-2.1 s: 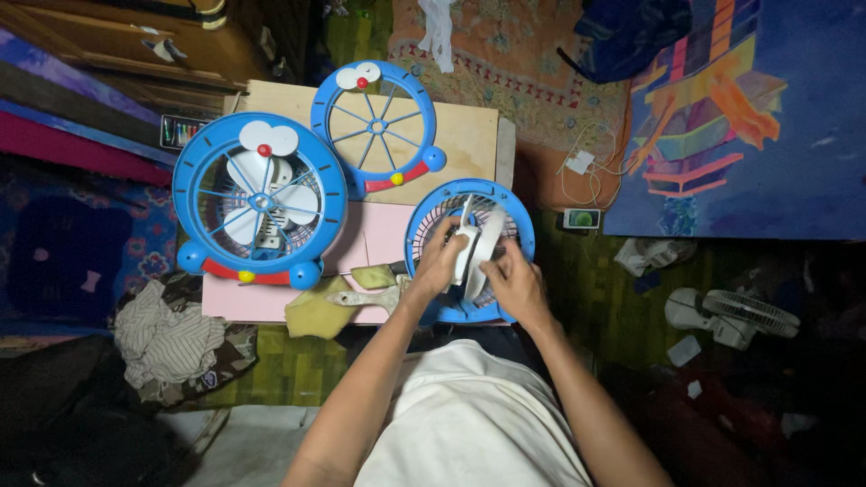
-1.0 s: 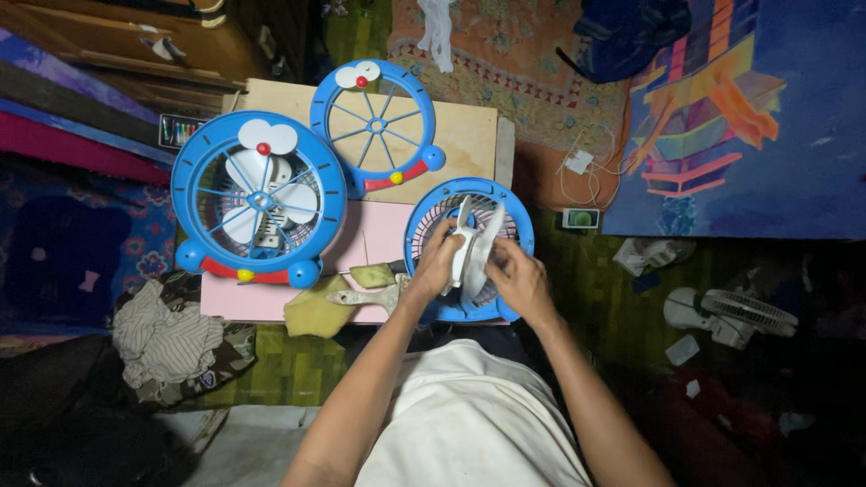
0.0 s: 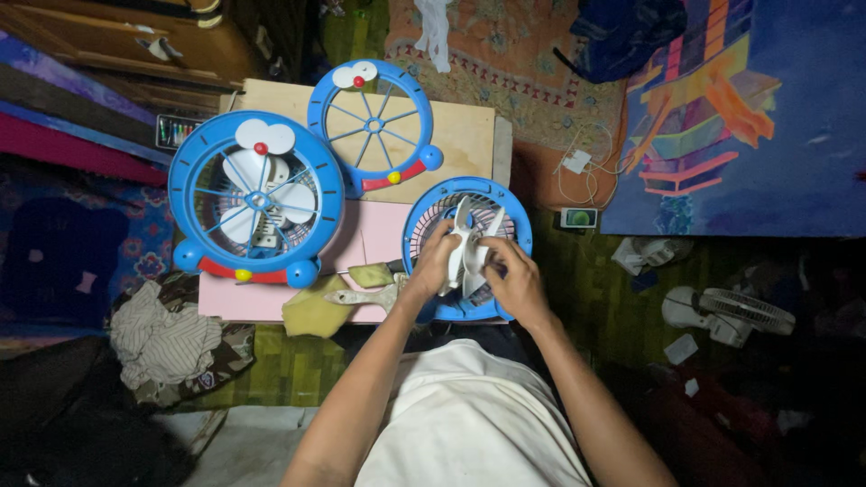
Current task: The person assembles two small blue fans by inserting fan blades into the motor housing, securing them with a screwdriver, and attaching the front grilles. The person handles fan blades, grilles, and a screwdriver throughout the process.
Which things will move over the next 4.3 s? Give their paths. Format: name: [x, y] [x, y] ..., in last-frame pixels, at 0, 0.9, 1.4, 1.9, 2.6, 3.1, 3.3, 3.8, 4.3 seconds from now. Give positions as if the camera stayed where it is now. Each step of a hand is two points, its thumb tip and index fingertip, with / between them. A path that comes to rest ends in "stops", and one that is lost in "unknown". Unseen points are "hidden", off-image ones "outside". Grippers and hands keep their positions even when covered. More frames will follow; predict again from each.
white fan blade and motor assembly: [470, 252] [465, 252] [470, 254] [466, 252] [484, 260] [498, 258] [495, 263] stops
left hand: [454, 238]/[462, 230] [447, 239]/[462, 227] [452, 236]/[460, 221] [448, 239]/[467, 227] [470, 253]/[470, 234] [486, 261]/[458, 218] [447, 254]/[436, 233] [425, 271]/[416, 249] [455, 261]/[449, 249]
right hand: [486, 264]/[486, 245] [469, 262]/[486, 238] [513, 232]/[519, 268] [479, 265]/[491, 242] [495, 256]/[483, 257] [512, 261]/[495, 266] [511, 258]/[495, 259] [500, 255]/[493, 263] [505, 254]/[501, 272]

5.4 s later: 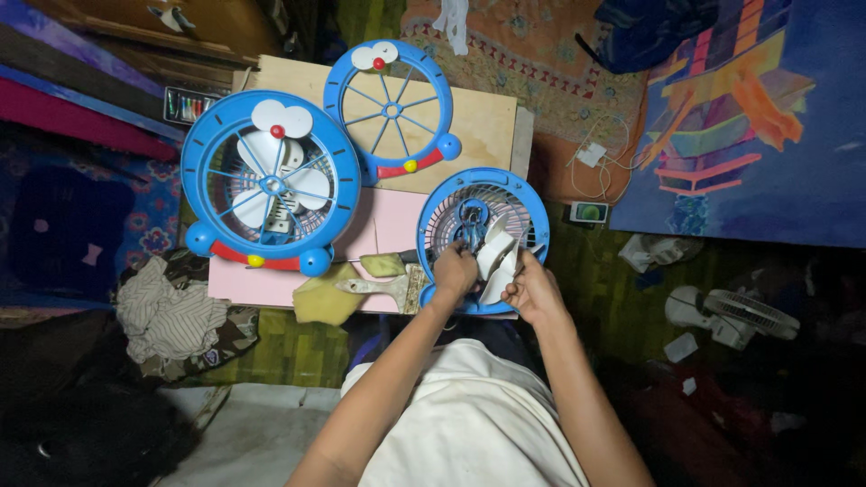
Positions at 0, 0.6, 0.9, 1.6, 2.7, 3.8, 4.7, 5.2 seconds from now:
white fan blade and motor assembly: [501, 260] [493, 257] [489, 256] [490, 257] [493, 252] [500, 249] [474, 245] [472, 245]
left hand: [464, 250]/[465, 243] [457, 251]/[455, 235] [458, 258]/[453, 242] [487, 256]/[476, 243] [485, 244]/[480, 246] [420, 247]/[418, 229] [413, 252]/[406, 221] [415, 252]/[409, 221]
right hand: [522, 248]/[510, 264] [514, 245]/[503, 263] [509, 245]/[499, 260] [510, 247]/[502, 269] [491, 282]/[509, 255] [495, 266]/[514, 253] [466, 261]/[488, 243] [463, 261]/[487, 245]

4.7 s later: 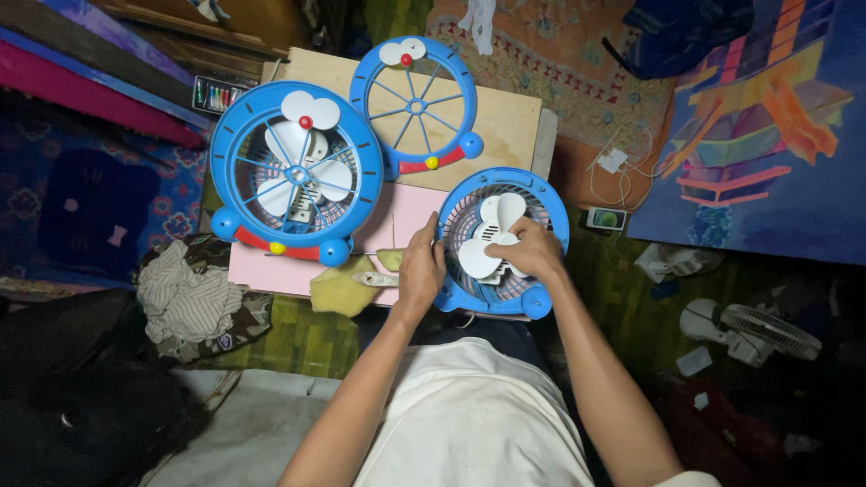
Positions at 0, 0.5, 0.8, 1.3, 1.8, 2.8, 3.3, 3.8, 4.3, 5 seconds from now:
white fan blade and motor assembly: [498, 239] [495, 240] [495, 237] [516, 242] [523, 242] [507, 235] [503, 231] [505, 233] [503, 234] [499, 236]
left hand: [438, 242]/[432, 211] [440, 242]/[435, 211] [439, 242]/[434, 210] [476, 235]/[484, 220] [482, 247]/[494, 221] [475, 214]/[471, 221] [477, 223]/[477, 218] [479, 220]/[481, 222] [478, 225]/[479, 220] [444, 233]/[434, 211]
right hand: [489, 255]/[511, 239] [485, 254]/[510, 240] [484, 250]/[509, 238] [507, 259]/[527, 249] [513, 258]/[533, 250] [498, 249]/[518, 233] [497, 246]/[515, 232] [497, 247]/[518, 233] [497, 249]/[516, 230] [490, 251]/[513, 235]

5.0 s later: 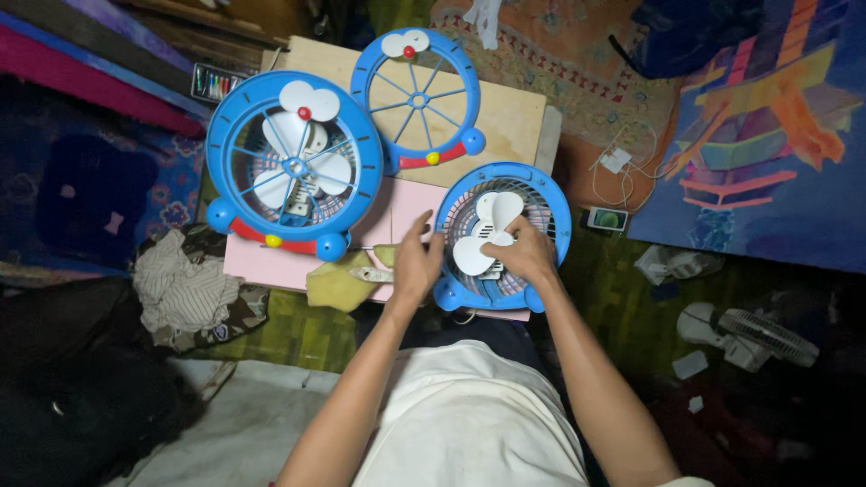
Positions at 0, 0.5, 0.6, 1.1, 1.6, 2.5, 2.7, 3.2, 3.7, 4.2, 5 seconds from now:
white fan blade and motor assembly: [494, 237] [495, 233] [494, 235] [513, 231] [504, 231] [496, 230] [496, 232] [497, 231] [496, 231] [496, 236] [490, 241]
left hand: [438, 233]/[428, 209] [434, 234]/[432, 205] [436, 232]/[432, 204] [439, 228]/[438, 202] [441, 226]/[440, 201] [440, 229]/[441, 201] [440, 228]/[438, 202] [436, 228]/[435, 200] [435, 227]/[431, 196] [434, 235]/[430, 206] [389, 264]/[385, 257]
right hand: [484, 252]/[508, 236] [485, 246]/[509, 234] [485, 250]/[509, 235] [504, 239]/[518, 231] [494, 247]/[513, 239] [486, 246]/[511, 235] [483, 245]/[512, 230] [496, 248]/[513, 228] [496, 247]/[506, 220] [505, 217]/[520, 238] [484, 260]/[493, 254]

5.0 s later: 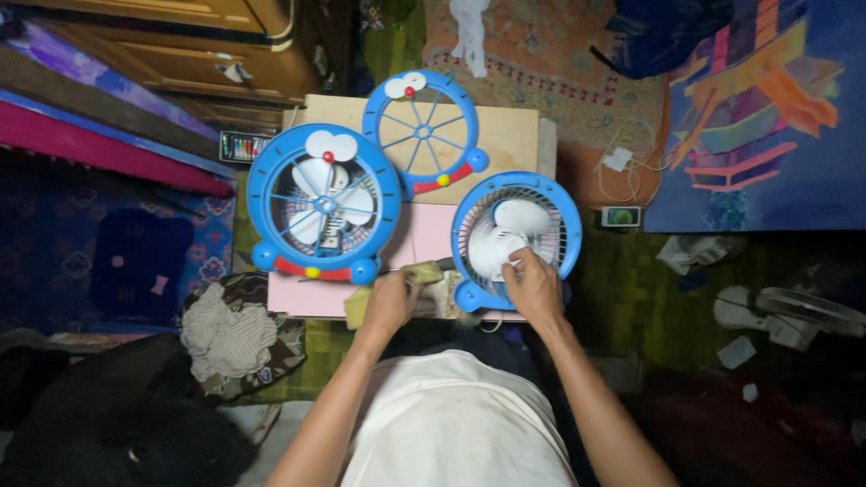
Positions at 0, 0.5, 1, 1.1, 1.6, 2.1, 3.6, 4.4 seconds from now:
long screwdriver with yellow and black handle: [436, 264] [436, 264] [436, 264] [436, 264] [378, 275] [374, 275] [312, 334] [348, 290]
paintbrush with pale handle: [433, 296] [433, 296] [435, 296] [435, 295] [437, 295] [447, 294] [405, 277] hidden
large yellow sponge: [357, 308] [357, 308] [357, 308] [357, 308] [357, 308] [374, 311] [380, 299] [375, 294]
left hand: [419, 282]/[414, 277] [315, 295]/[312, 282] [323, 296]/[320, 283] [323, 294]/[320, 283] [302, 301]/[301, 300] [296, 317]/[299, 316] [244, 407]/[245, 405] [256, 365]/[264, 364]
right hand: [506, 264]/[513, 258] [396, 303]/[391, 276] [400, 325]/[389, 285] [400, 319]/[386, 287] [408, 307]/[373, 288] [401, 306]/[381, 290] [404, 283]/[398, 271] [407, 288]/[397, 264]

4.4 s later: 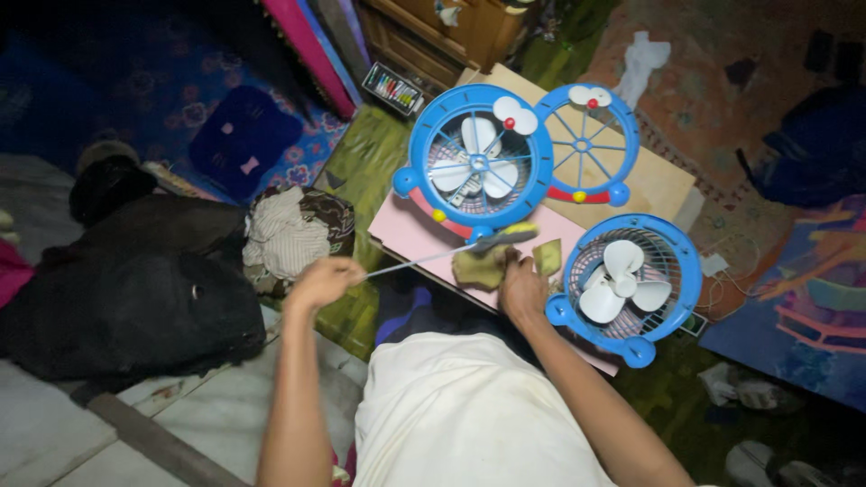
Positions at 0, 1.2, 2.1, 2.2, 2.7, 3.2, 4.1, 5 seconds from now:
long screwdriver with yellow and black handle: [460, 250] [816, 388] [763, 323] [762, 322] [751, 316] [772, 309] hidden hidden
large yellow sponge: [478, 266] [509, 270] stops
left hand: [356, 273]/[360, 276] [622, 310]/[622, 285] [608, 289]/[600, 270] [608, 284]/[602, 273] [610, 277]/[608, 274] stops
right hand: [511, 274]/[512, 249] outside [786, 323]/[807, 318] [785, 321]/[808, 316] [759, 317]/[829, 300] [786, 310]/[819, 292] [818, 293]/[818, 275] [810, 292]/[813, 283]

